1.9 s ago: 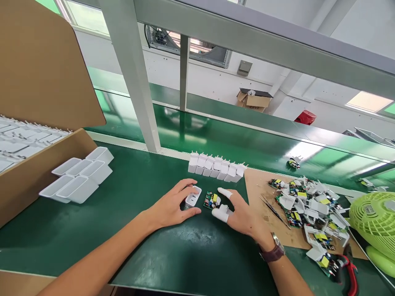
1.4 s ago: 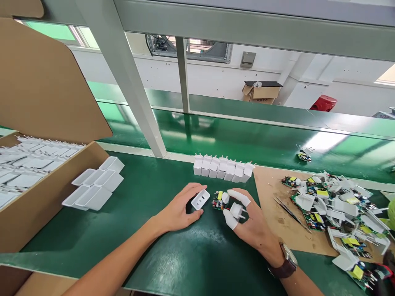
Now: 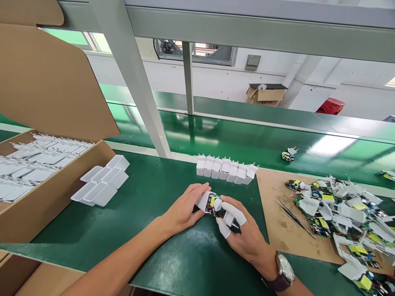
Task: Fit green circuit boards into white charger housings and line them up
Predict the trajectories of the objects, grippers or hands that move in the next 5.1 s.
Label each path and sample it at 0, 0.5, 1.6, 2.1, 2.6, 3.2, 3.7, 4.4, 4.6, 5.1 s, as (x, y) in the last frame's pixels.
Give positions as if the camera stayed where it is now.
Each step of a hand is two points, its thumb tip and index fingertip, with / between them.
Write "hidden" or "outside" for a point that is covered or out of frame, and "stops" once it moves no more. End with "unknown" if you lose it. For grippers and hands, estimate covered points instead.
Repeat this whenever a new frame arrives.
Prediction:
white charger housing: (203, 201) (204, 201) (206, 202) (206, 201) (207, 204) (209, 208) (212, 212) (216, 206) (217, 214) (213, 215)
green circuit board with white plug cap: (214, 204) (215, 204) (216, 204) (218, 203) (217, 205) (208, 211) (210, 214) (214, 205) (216, 209) (213, 208)
green circuit board with white plug cap: (288, 155) (288, 155) (288, 155) (288, 155) (288, 155) (288, 155) (226, 144) (284, 183) (282, 187) (282, 187)
left hand: (205, 208)/(209, 186) (205, 208)/(211, 187) (208, 209)/(211, 187) (209, 209)/(211, 187) (211, 212)/(216, 193) (205, 221)/(217, 202) (198, 224)/(210, 200) (213, 214)/(217, 194) (210, 209)/(212, 187) (204, 207)/(211, 189)
right hand: (225, 219)/(221, 202) (225, 218)/(220, 201) (226, 217)/(223, 200) (226, 216)/(223, 200) (224, 217)/(222, 200) (251, 164)/(249, 154) (226, 149)/(226, 143) (290, 190)/(282, 183) (255, 209)/(249, 194) (219, 225)/(215, 210)

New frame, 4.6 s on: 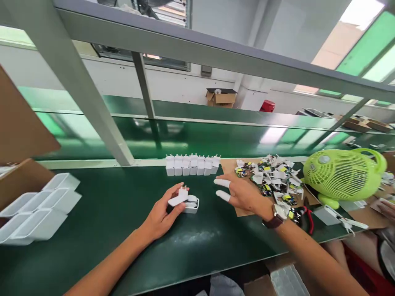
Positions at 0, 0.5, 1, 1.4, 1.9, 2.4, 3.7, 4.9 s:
white charger housing: (190, 206) (185, 205) (188, 196) (190, 195) (190, 196) (190, 198) (186, 198) (196, 197)
left hand: (183, 203)/(183, 184) (177, 203)/(182, 186) (177, 204)/(183, 186) (178, 205)/(184, 186) (182, 206)/(185, 186) (185, 209)/(179, 182) (188, 212)/(180, 184) (187, 203)/(184, 200)
right hand: (221, 192)/(214, 182) (194, 215)/(188, 203) (194, 214)/(189, 202) (195, 214)/(190, 203) (196, 216)/(189, 203) (198, 211)/(187, 205) (195, 204)/(188, 197) (189, 220)/(191, 186)

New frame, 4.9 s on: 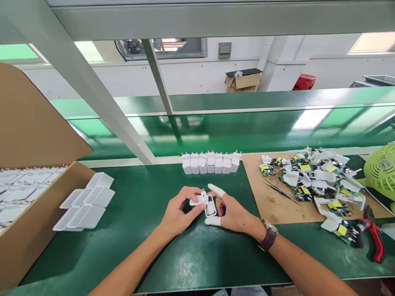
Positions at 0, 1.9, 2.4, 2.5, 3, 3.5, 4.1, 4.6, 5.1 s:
white charger housing: (210, 206) (173, 170) (182, 163) stops
green circuit board with white plug cap: (207, 203) (171, 166) hidden hidden hidden hidden hidden hidden hidden
white charger housing: hidden hidden hidden outside (313, 213) (232, 212) (219, 233) (218, 248) (211, 263)
green circuit board with white plug cap: hidden hidden hidden hidden (322, 215) (238, 215) (226, 238) (225, 253) (220, 270)
red-handled pliers: (370, 232) (370, 232) (370, 232) (370, 232) (370, 232) (375, 219) (348, 233) (311, 252) (262, 255)
left hand: (203, 206)/(200, 203) (176, 170)/(168, 168) unknown
right hand: (207, 221)/(209, 185) (209, 223)/(206, 192) (387, 214)/(383, 195) outside (325, 225)/(322, 199) (368, 224)/(380, 229) unknown

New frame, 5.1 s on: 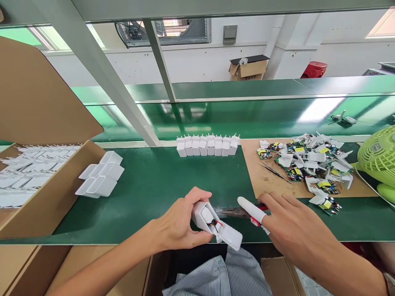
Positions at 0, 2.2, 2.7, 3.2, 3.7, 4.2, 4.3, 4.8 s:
white charger housing: (204, 216) (221, 214) (210, 199) (201, 187) (191, 183) (189, 176) (191, 175) (193, 174)
green circuit board with white plug cap: (211, 221) (236, 208) (225, 196) (216, 186) (204, 179) (211, 169) (207, 172) (203, 173)
red-handled pliers: (247, 213) (276, 222) (366, 191) (353, 195) stops
left hand: (208, 228)/(211, 196) (225, 209)/(232, 196) unknown
right hand: (264, 214)/(259, 218) (321, 250)/(288, 231) (369, 201)/(366, 200) (350, 185)/(352, 173) (211, 186)/(200, 172) (219, 178)/(213, 160) (217, 180)/(213, 160) (214, 183)/(208, 164)

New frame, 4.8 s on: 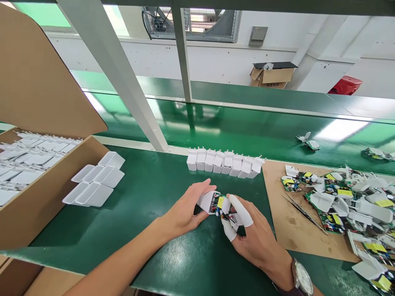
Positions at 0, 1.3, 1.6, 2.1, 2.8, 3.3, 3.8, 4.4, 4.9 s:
white charger housing: (206, 201) (210, 202) (209, 200) (210, 201) (208, 206) (211, 209) (205, 198) (206, 202) (208, 203)
green circuit board with white plug cap: (220, 205) (224, 204) (223, 202) (223, 204) (217, 209) (223, 210) (228, 202) (221, 205) (223, 206)
left hand: (210, 210)/(210, 180) (214, 211)/(215, 180) (215, 210)/(214, 180) (215, 210)/(215, 181) (212, 217)/(215, 188) (211, 217)/(218, 191) (208, 208)/(207, 180) (213, 213)/(211, 182) (214, 214)/(213, 183)
right hand: (232, 219)/(230, 197) (233, 217)/(231, 192) (233, 216)/(232, 191) (234, 218)/(228, 195) (221, 228)/(220, 202) (229, 223)/(221, 195) (241, 214)/(239, 192) (235, 220)/(231, 202) (235, 220)/(231, 201)

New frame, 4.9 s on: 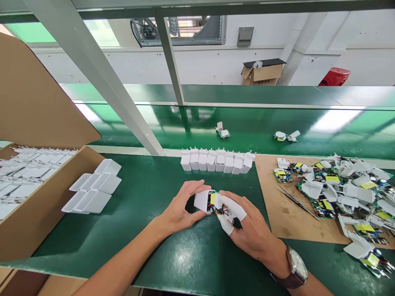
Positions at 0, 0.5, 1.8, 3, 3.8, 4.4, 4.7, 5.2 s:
white charger housing: (201, 201) (203, 200) (212, 203) (206, 191) (218, 202) (213, 206) (213, 206) (213, 202)
green circuit board with white plug cap: (214, 201) (217, 202) (204, 200) (207, 193) (208, 200) (210, 200) (205, 202) (204, 198)
green circuit board with white plug cap: (223, 132) (223, 132) (223, 132) (254, 123) (293, 198) stops
green circuit board with white plug cap: (286, 136) (286, 136) (286, 136) (268, 126) hidden hidden hidden hidden
left hand: (209, 211)/(205, 181) (209, 211)/(205, 181) (186, 143)/(187, 136) (256, 134)/(252, 124) (271, 177)/(270, 162) (207, 218)/(197, 182) (204, 208)/(207, 193) (204, 204)/(205, 193)
right hand: (227, 214)/(220, 196) (229, 214)/(222, 193) (214, 214)/(205, 206) (204, 211)/(207, 200) (221, 210)/(211, 202) (220, 211)/(207, 202) (218, 210)/(207, 198) (219, 212)/(209, 203)

